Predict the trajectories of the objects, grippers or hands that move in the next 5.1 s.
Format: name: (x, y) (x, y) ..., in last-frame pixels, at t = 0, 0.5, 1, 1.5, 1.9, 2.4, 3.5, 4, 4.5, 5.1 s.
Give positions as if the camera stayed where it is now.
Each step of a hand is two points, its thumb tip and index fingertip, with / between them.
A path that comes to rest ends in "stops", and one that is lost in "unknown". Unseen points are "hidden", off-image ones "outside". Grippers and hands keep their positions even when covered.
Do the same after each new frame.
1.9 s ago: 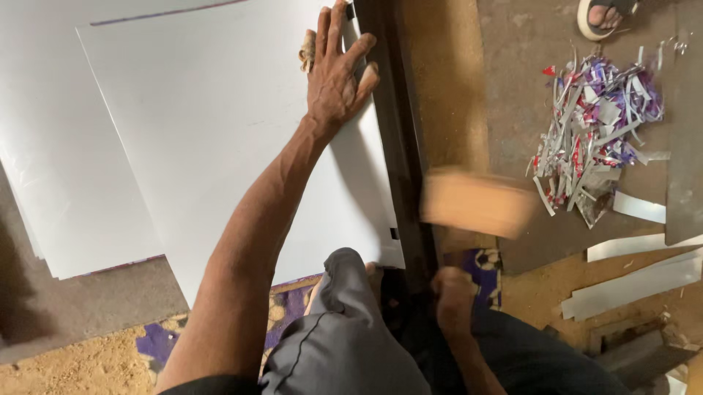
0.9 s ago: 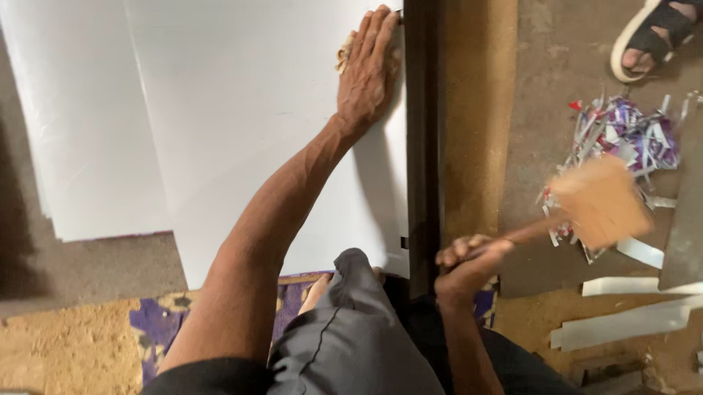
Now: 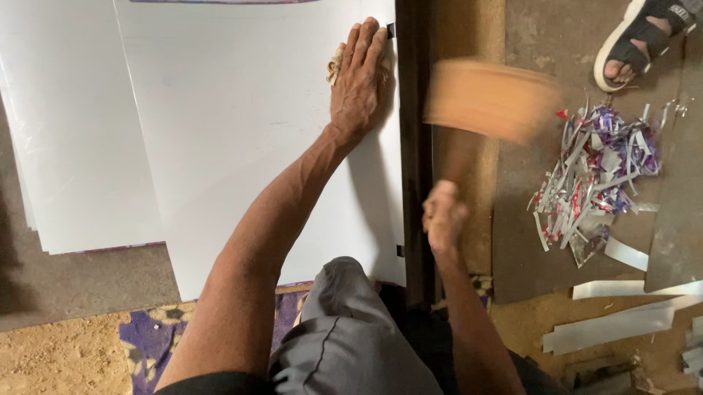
wooden mallet: (487, 104) (671, 174) (442, 60) (452, 91) (428, 207) (428, 207) (506, 280) outside (438, 343) outside
white metal sheet with notched edge: (269, 140) (269, 145) (269, 149) (268, 155) (275, 181) (283, 193) (282, 192) (276, 203) stops
left hand: (384, 61)/(383, 24) (380, 65)/(382, 28) (380, 64)/(378, 30) (372, 74)/(376, 36) (322, 313)/(337, 275) (326, 323)/(337, 292) (383, 276)/(407, 251) (381, 275)/(413, 250) (378, 271)/(412, 247) (381, 276)/(412, 248)
right hand: (470, 186)/(445, 200) (538, 197)/(497, 189) (443, 144)/(430, 173) (434, 174)/(420, 199) (407, 308)/(416, 293) (400, 311)/(401, 309) (465, 358)/(476, 350) outside outside/(427, 392) outside

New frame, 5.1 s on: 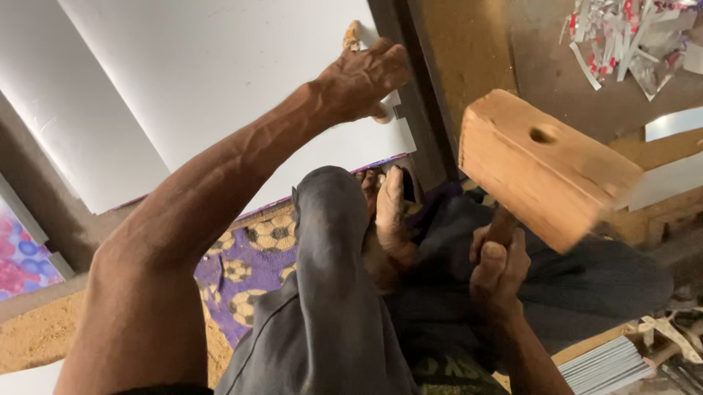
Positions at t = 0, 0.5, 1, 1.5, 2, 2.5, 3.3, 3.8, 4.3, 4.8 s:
wooden mallet: (544, 173) (450, 150) (611, 190) (466, 124) (673, 206) (616, 101) outside outside outside outside
white metal sheet with notched edge: (244, 66) (250, 74) (255, 80) (249, 73) (260, 63) (255, 59) (256, 67) (240, 30) (241, 27) (242, 24)
left hand: (382, 122)/(407, 79) (385, 120)/(403, 80) (389, 124)/(404, 84) (388, 124)/(403, 85) (396, 124)/(408, 73) (402, 117)/(410, 66) (406, 144)/(415, 101) outside unknown
right hand: (497, 240)/(486, 226) (466, 227)/(472, 232) (516, 235)/(501, 222) (479, 211)/(478, 213) (569, 246)/(546, 226) (532, 198)/(507, 206) (534, 168)/(523, 163) (460, 89)/(457, 110) outside outside

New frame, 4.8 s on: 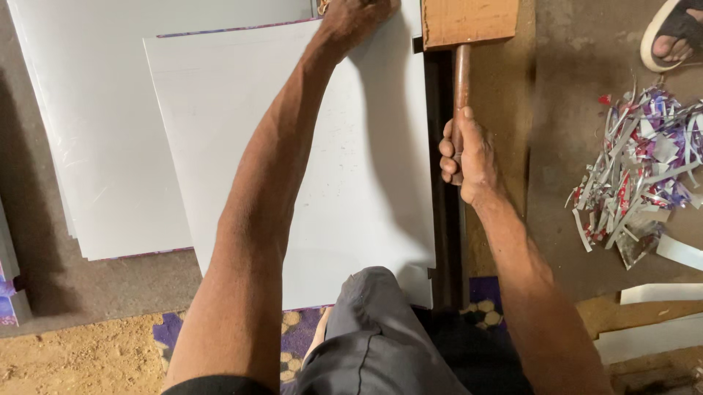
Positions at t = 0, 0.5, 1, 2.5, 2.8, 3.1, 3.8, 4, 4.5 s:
wooden mallet: (468, 27) (541, 25) (617, 4) outside outside outside (485, 258) (543, 334) outside
right hand: (472, 106)/(452, 131) (519, 105)/(506, 111) (550, 105)/(518, 110) (508, 101)/(487, 126) (590, 228)/(559, 204) (534, 219)/(513, 219) (500, 346)/(494, 336) (506, 361)/(495, 347) (612, 237)/(568, 217)

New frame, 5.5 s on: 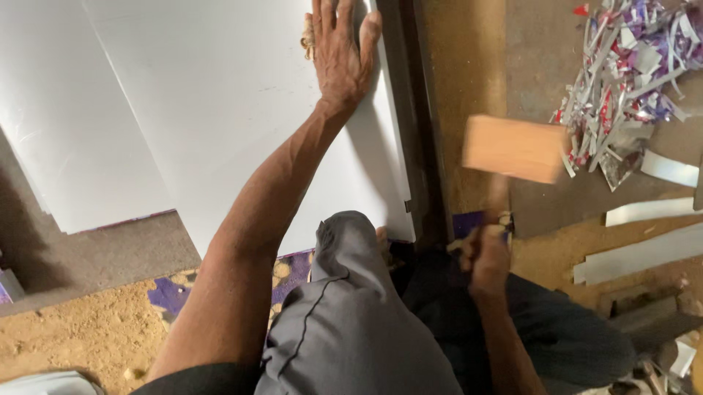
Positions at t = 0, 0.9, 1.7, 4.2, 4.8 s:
wooden mallet: (513, 151) (433, 53) outside (491, 103) (443, 12)
white metal sheet with notched edge: (258, 110) (262, 111) (261, 108) (267, 123) (265, 119)
left hand: (375, 22)/outside (361, 21)/outside (358, 13)/outside (365, 39)/(356, 11) (365, 35)/(351, 2)
right hand: (513, 230)/(486, 241) (480, 133)/(453, 157) (453, 60)/(432, 93) (431, 199)/(435, 206) (417, 131)/(422, 137)

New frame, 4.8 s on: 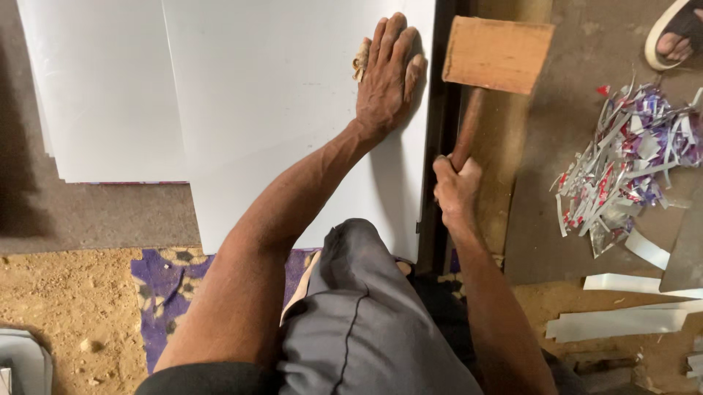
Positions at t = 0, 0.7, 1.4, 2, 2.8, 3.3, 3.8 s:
wooden mallet: (495, 59) (463, 115) stops
white metal sheet with notched edge: (302, 115) (308, 128) (425, 86) (432, 67) (328, 90) (322, 92) (317, 80)
left hand: (420, 61)/(413, 28) (251, 263)/(270, 274) (280, 154)/(276, 161) (289, 126)/(269, 107) (213, 123)/(198, 132) (259, 130)/(248, 114) (444, 171)/(427, 152)
right hand: (444, 161)/(448, 168) (418, 165)/(421, 163) (414, 232)/(404, 232) (495, 185)/(489, 180) (442, 209)/(440, 200) (427, 215)/(425, 206) (437, 206)/(452, 191)

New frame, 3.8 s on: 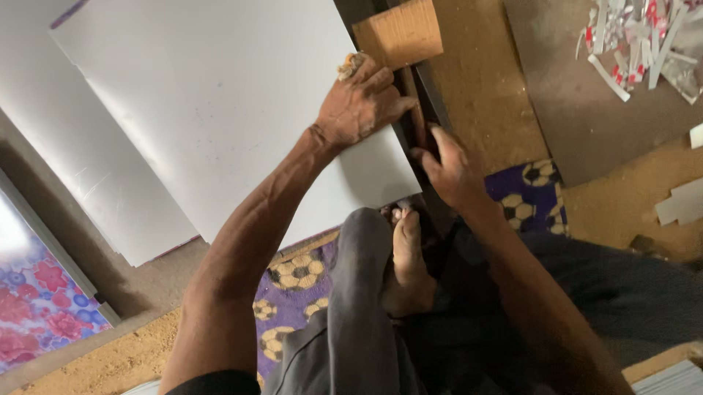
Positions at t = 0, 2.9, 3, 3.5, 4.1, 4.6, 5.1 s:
wooden mallet: (400, 39) (495, 193) (523, 155) (520, 126) outside outside outside
white metal sheet with notched edge: (242, 93) hidden (255, 113) (249, 117) (258, 123) (250, 111) (257, 121)
right hand: (418, 146)/(431, 123) (527, 265)/(507, 259) (510, 245)/(504, 251) (459, 186)/(461, 179) outside/(377, 15) outside outside

